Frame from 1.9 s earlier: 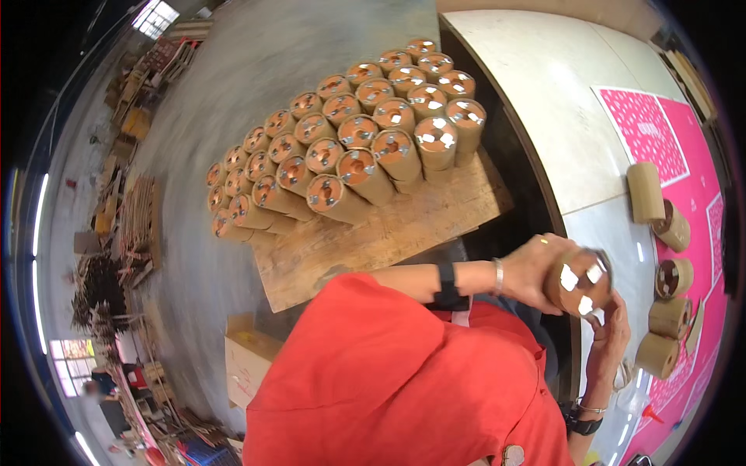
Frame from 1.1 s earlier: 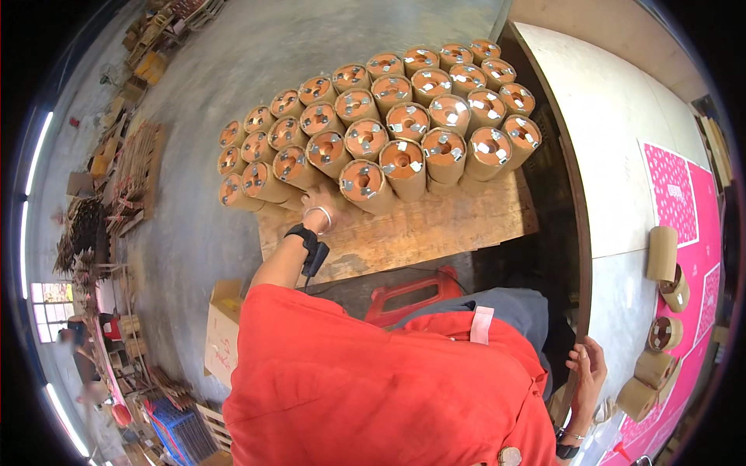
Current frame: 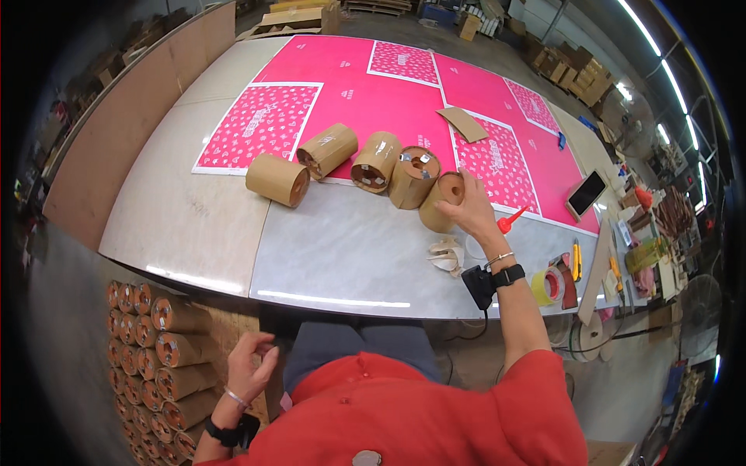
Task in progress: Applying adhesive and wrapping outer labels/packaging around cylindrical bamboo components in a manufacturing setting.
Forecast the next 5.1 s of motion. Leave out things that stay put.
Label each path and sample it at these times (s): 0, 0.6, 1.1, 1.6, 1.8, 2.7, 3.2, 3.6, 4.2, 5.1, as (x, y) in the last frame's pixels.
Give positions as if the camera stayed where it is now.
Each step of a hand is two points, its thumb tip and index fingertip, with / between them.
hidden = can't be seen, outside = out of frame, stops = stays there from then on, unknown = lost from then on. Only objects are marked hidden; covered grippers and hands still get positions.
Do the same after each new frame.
brown wooden cylinder with metal clips: (450, 191) (350, 280) (374, 274) (374, 275) (374, 275) (376, 276) (381, 276) (386, 278) (376, 277) (386, 271)
brown cardboard sleeve: (441, 205) (365, 280) (372, 279) (372, 280) (372, 279) (375, 280) (380, 277) (401, 209) (353, 205) (353, 205)
stained white cloth: (446, 256) (446, 256) (446, 256) (446, 256) (446, 256) (446, 256) (446, 256) (446, 256) (442, 254) (457, 282)
left hand: (274, 352)/(269, 339) (341, 273)/(338, 266) (356, 259)/(336, 270) (359, 247)/(355, 248) (359, 247)/(356, 246) (358, 247)/(352, 247) (362, 247)/(357, 245) (378, 166)/(366, 173) (378, 314)/(361, 241) (449, 285)/(443, 268)
right hand: (439, 203)/(463, 172) (387, 256)/(375, 268) (398, 264)/(412, 276) (403, 268)/(412, 274) (403, 272)/(411, 276) (394, 262)/(387, 249) (406, 270)/(403, 244) (449, 202)/(441, 178) (440, 229)/(444, 219) (480, 277)/(478, 260)

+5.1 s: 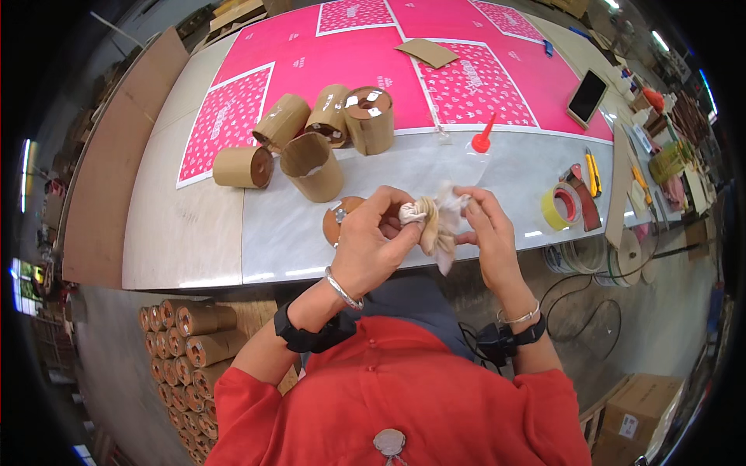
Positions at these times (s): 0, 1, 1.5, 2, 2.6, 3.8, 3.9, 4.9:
stained white cloth: (436, 221) (484, 229) (487, 237) (481, 223) (490, 211) (529, 228) (528, 228) (531, 222)
clear squeeze bottle with red nozzle: (476, 157) (476, 157) (476, 157) (476, 157) (476, 157) (479, 176) stops
left hand: (422, 227)/(413, 208) (459, 208)/(464, 202) (469, 230)/(473, 236) (477, 238)/(474, 217) (488, 215)/(483, 209) (454, 182)/(493, 152) (454, 180)/(493, 152) (459, 183)/(482, 149)
right hand: (462, 210)/(458, 190) (474, 244)/(490, 205) (494, 231)/(493, 203) (497, 231)/(485, 238) (494, 229)/(506, 200) (536, 229)/(527, 219) stops

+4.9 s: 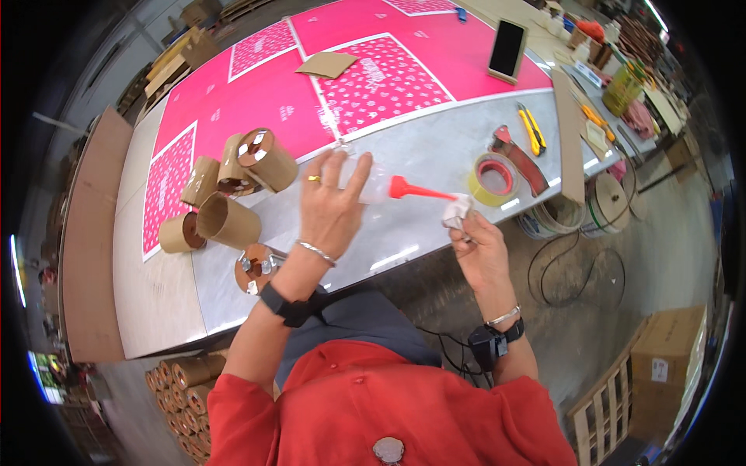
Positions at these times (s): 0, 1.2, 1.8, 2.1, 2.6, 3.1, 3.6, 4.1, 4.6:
brown wooden cylinder with metal clips: (258, 268) (240, 282) (238, 277) (244, 273) (245, 272) (245, 271) (243, 271) (248, 267) (240, 274)
stained white cloth: (457, 212) (252, 246) (281, 260) (282, 243) (289, 241) (290, 214) (323, 214) (252, 277) (322, 270)
left hand: (362, 197)/(369, 156) (316, 288)/(278, 247) (316, 285)/(276, 249) (318, 287)/(277, 250) (317, 283)/(277, 249) (317, 284)/(277, 250) (316, 284)/(277, 249) (318, 286)/(282, 249) (312, 288)/(275, 246)
right hand: (463, 215)/(454, 208) (273, 252)/(248, 243) (301, 261)/(275, 255) (304, 245)/(280, 239) (300, 233)/(282, 226) (296, 217)/(282, 207) (336, 221)/(316, 214) (276, 278)/(248, 273) (336, 273)/(312, 265)

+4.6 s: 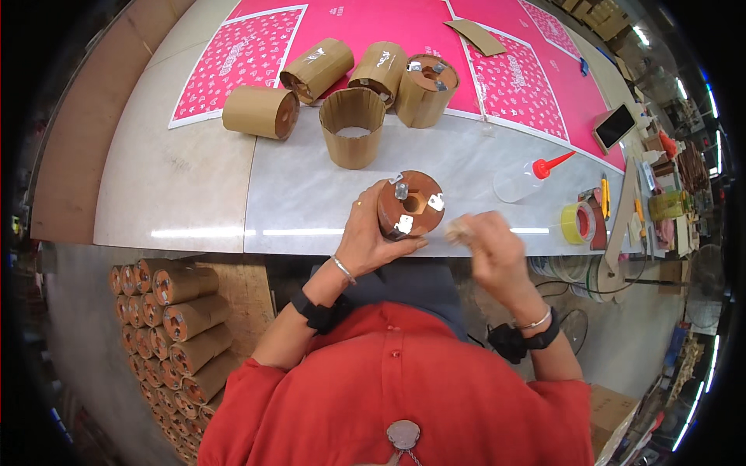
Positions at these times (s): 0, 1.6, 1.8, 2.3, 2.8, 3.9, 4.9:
stained white cloth: (458, 232) (455, 226) (451, 228) (450, 226) (449, 225) (414, 232) (478, 159)
left hand: (418, 242)/(392, 180) (439, 203)/(415, 185) (435, 190)/(413, 184) (434, 189)/(412, 176) (432, 218)/(438, 195) (425, 249)/(397, 170) (425, 248)/(397, 168)
right hand: (467, 240)/(456, 223) (456, 229)/(456, 215) (453, 231)/(454, 216) (452, 229)/(451, 215) (451, 231)/(451, 215) (436, 241)/(428, 219) (479, 159)/(477, 138)

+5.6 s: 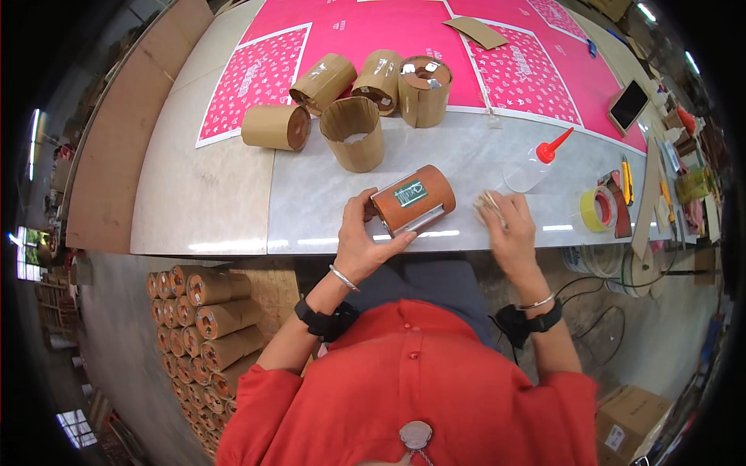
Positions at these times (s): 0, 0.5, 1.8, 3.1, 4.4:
brown wooden cylinder with metal clips: (413, 202) (419, 199) (433, 206) (432, 203) (444, 196)
stained white cloth: (487, 209) (382, 226) (459, 183) (459, 176) (419, 201)
left hand: (410, 236)/(375, 191) (412, 237)/(378, 198) (424, 240)/(401, 192) (431, 243)/(402, 183) (428, 242)/(411, 192)
right hand: (484, 214)/(487, 195) (392, 239)/(381, 224) (469, 184)/(468, 171) (467, 174)/(468, 169) (418, 214)/(414, 206)

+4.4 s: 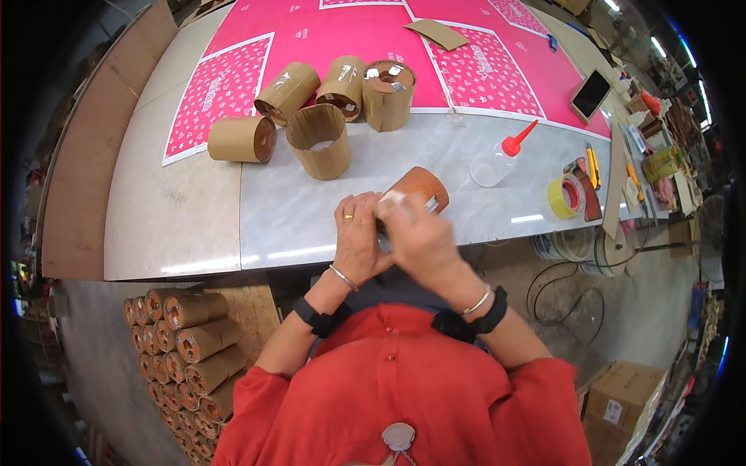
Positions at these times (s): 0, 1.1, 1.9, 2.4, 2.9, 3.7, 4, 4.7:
brown wooden cylinder with metal clips: (416, 197) (423, 209) (431, 217) (390, 218) (401, 214) (403, 216) (406, 210) (402, 198)
stained white cloth: (393, 204) (406, 219) (458, 204) (383, 195) (409, 188) (395, 175) (412, 228) (443, 160)
left hand: (402, 244)/(384, 195) (419, 258)/(391, 204) (422, 254)/(420, 189) (411, 245)/(380, 188) (415, 245)/(385, 187) (419, 243)/(388, 187) (417, 243)/(387, 188) (421, 239)/(380, 171)
right hand: (392, 216)/(388, 209) (417, 216)/(413, 207) (454, 200)/(453, 199) (387, 197)/(390, 187) (413, 188)/(417, 179) (406, 186)/(406, 178) (425, 249)/(411, 233) (453, 197)/(426, 187)

